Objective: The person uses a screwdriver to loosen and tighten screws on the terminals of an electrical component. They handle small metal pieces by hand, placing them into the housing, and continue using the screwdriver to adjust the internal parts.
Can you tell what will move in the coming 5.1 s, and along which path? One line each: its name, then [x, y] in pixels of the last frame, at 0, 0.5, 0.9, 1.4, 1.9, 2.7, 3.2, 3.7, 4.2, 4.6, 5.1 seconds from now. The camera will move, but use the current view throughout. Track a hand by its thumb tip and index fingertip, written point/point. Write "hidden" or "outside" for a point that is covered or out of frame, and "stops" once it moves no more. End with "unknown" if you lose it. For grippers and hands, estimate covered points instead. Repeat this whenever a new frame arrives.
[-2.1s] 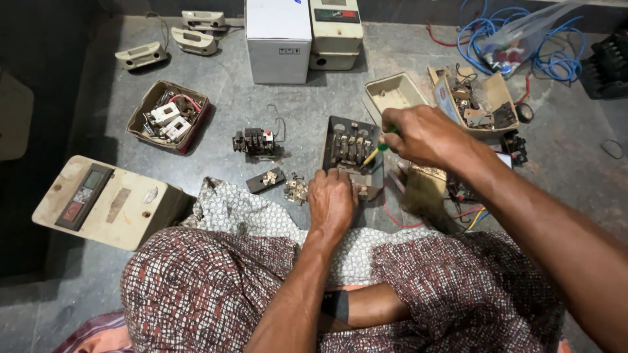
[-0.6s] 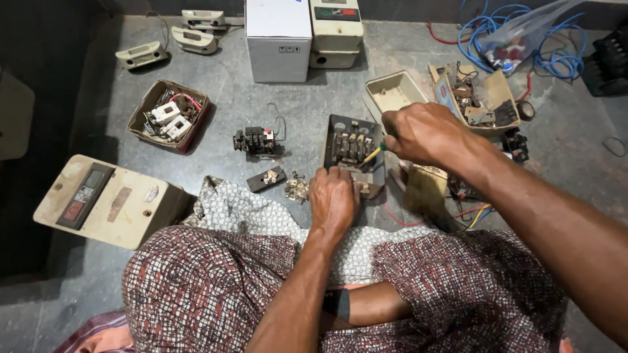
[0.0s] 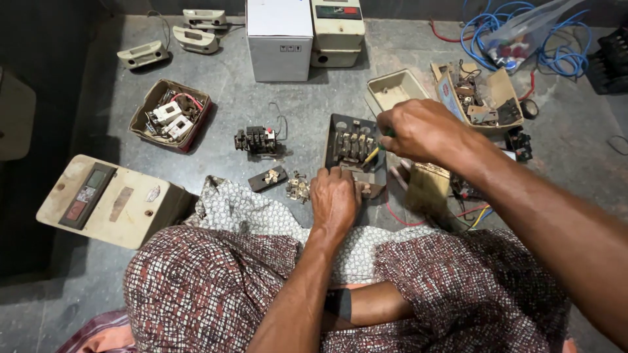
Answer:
green-handled screwdriver with yellow shaft: [383, 144] [378, 144] [378, 147] [380, 148] [389, 145] [379, 148] [390, 143] [389, 148] [386, 147] [398, 148] [391, 154]
right hand: [379, 143]/[386, 133] [392, 138]/[371, 125] [376, 142]/[368, 124] [381, 138]/[386, 119] [390, 127]/[407, 131] [379, 142]/[390, 131] [389, 132]/[404, 131] [384, 141]/[396, 139] [382, 140]/[393, 132] [398, 134]/[410, 123] [390, 145]/[404, 141]

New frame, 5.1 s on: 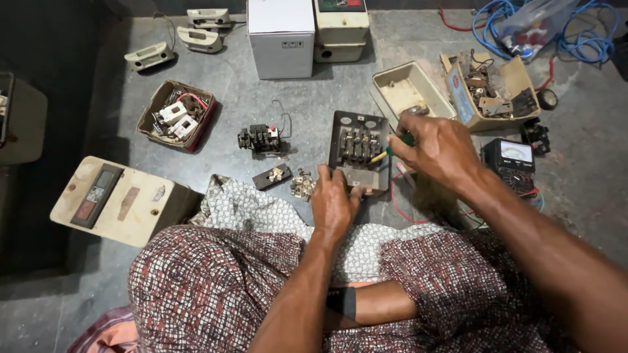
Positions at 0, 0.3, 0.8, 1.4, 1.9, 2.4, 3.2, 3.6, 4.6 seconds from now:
green-handled screwdriver with yellow shaft: [392, 149] [391, 151] [394, 158] [393, 157] [388, 159] stops
right hand: [391, 140]/[406, 136] [388, 143]/[401, 128] [386, 148]/[407, 148] [388, 153]/[409, 153] [389, 153]/[406, 151] [390, 161]/[377, 145] [383, 160]/[386, 145] [386, 160]/[389, 144] [391, 170]/[387, 145]

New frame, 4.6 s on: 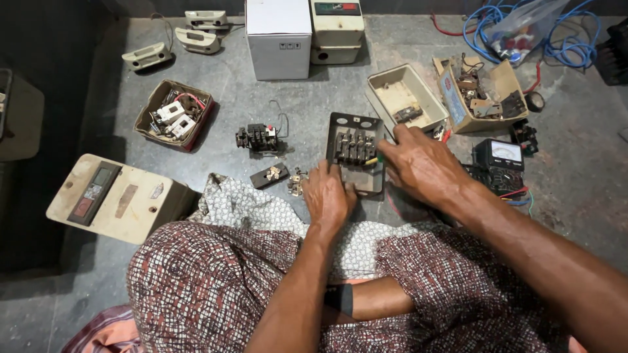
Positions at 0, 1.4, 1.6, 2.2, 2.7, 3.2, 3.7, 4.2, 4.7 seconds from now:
green-handled screwdriver with yellow shaft: [382, 157] [393, 153] [392, 150] [391, 149] [384, 167] [384, 171] [384, 171] [381, 166] [382, 157]
dark metal housing with terminal block: [355, 154] [356, 159] [357, 159] [359, 159] [354, 163] [352, 165] [352, 166] [353, 163] [354, 158]
left hand: [349, 186]/[338, 172] [336, 161]/[340, 129] [337, 160]/[340, 128] [336, 160]/[340, 130] [334, 171]/[338, 136] [335, 175]/[339, 137] [331, 177]/[338, 139] [345, 190]/[342, 175] [348, 194]/[358, 189]
right hand: [387, 169]/[383, 145] [395, 151]/[409, 139] [393, 147]/[409, 137] [391, 143]/[413, 130] [380, 162]/[411, 167] [385, 173]/[398, 162] [381, 170]/[410, 173] [386, 169]/[398, 150] [382, 158]/[394, 149]

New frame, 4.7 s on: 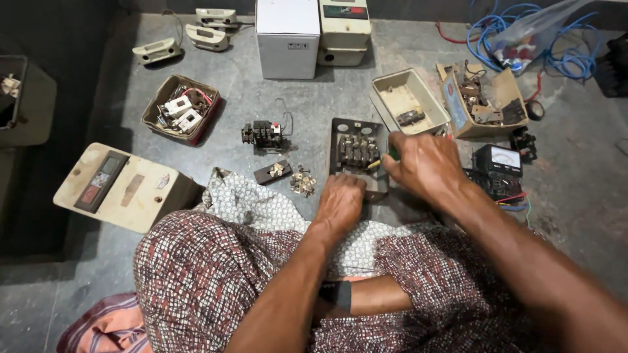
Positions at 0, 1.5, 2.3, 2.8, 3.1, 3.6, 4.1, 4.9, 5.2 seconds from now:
green-handled screwdriver with yellow shaft: [387, 158] [389, 145] [385, 146] [383, 146] [384, 144] [389, 147] [390, 143] [392, 137] [386, 139]
left hand: [352, 194]/[362, 190] [351, 189]/[354, 176] [352, 185]/[357, 174] [352, 187]/[357, 177] stops
right hand: [386, 159]/[398, 151] [390, 128]/[408, 133] [386, 132]/[398, 123] [390, 129]/[381, 118] [395, 127]/[376, 119] [388, 131]/[401, 129] [394, 139]/[401, 119] [390, 104]/[400, 120] [383, 96]/[386, 119]

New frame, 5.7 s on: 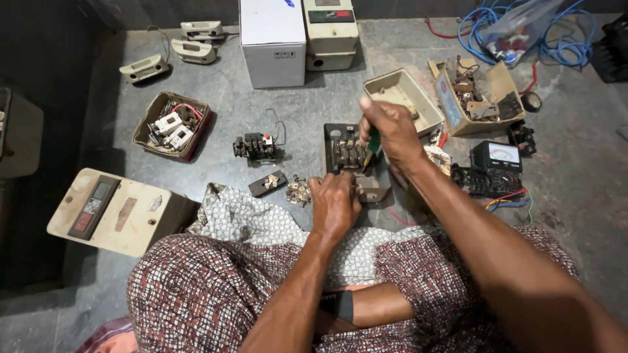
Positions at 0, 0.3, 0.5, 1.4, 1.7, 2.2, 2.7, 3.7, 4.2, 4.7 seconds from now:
green-handled screwdriver with yellow shaft: [374, 144] [374, 145] [374, 144] [376, 149] [376, 148] [375, 147] [376, 146] [371, 160] [372, 162] [427, 150]
left hand: [349, 191]/[352, 184] [349, 192]/[353, 185] [349, 193]/[353, 186] [350, 193]/[354, 185] [348, 195]/[352, 184] [350, 195]/[353, 185] [350, 195]/[354, 188] [351, 202]/[352, 191] [352, 208]/[351, 189] [351, 178]/[355, 135]
right hand: [366, 104]/[370, 131] [371, 93]/[373, 129] [377, 94]/[372, 125] [368, 138]/[381, 130] [372, 133]/[389, 134] [376, 123]/[394, 132] [370, 131]/[393, 130] [377, 146]/[362, 139] [385, 166]/[371, 152] [444, 135]/[448, 140]

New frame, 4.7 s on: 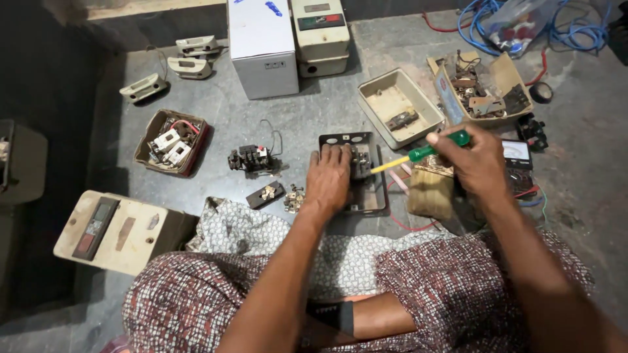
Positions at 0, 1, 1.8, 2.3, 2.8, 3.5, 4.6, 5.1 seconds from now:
green-handled screwdriver with yellow shaft: [417, 154] [392, 188] [389, 137] [374, 137] [373, 142] [373, 140] [362, 145] [364, 146]
left hand: [345, 184]/[346, 142] [344, 182]/[345, 140] [336, 167]/[342, 134] stops
right hand: [432, 138]/[438, 142] [388, 156]/[385, 160] [422, 93]/[405, 113] [398, 96]/[381, 111] [397, 108]/[380, 120] [397, 102]/[382, 115] [373, 108]/[363, 124] [373, 108]/[367, 129]

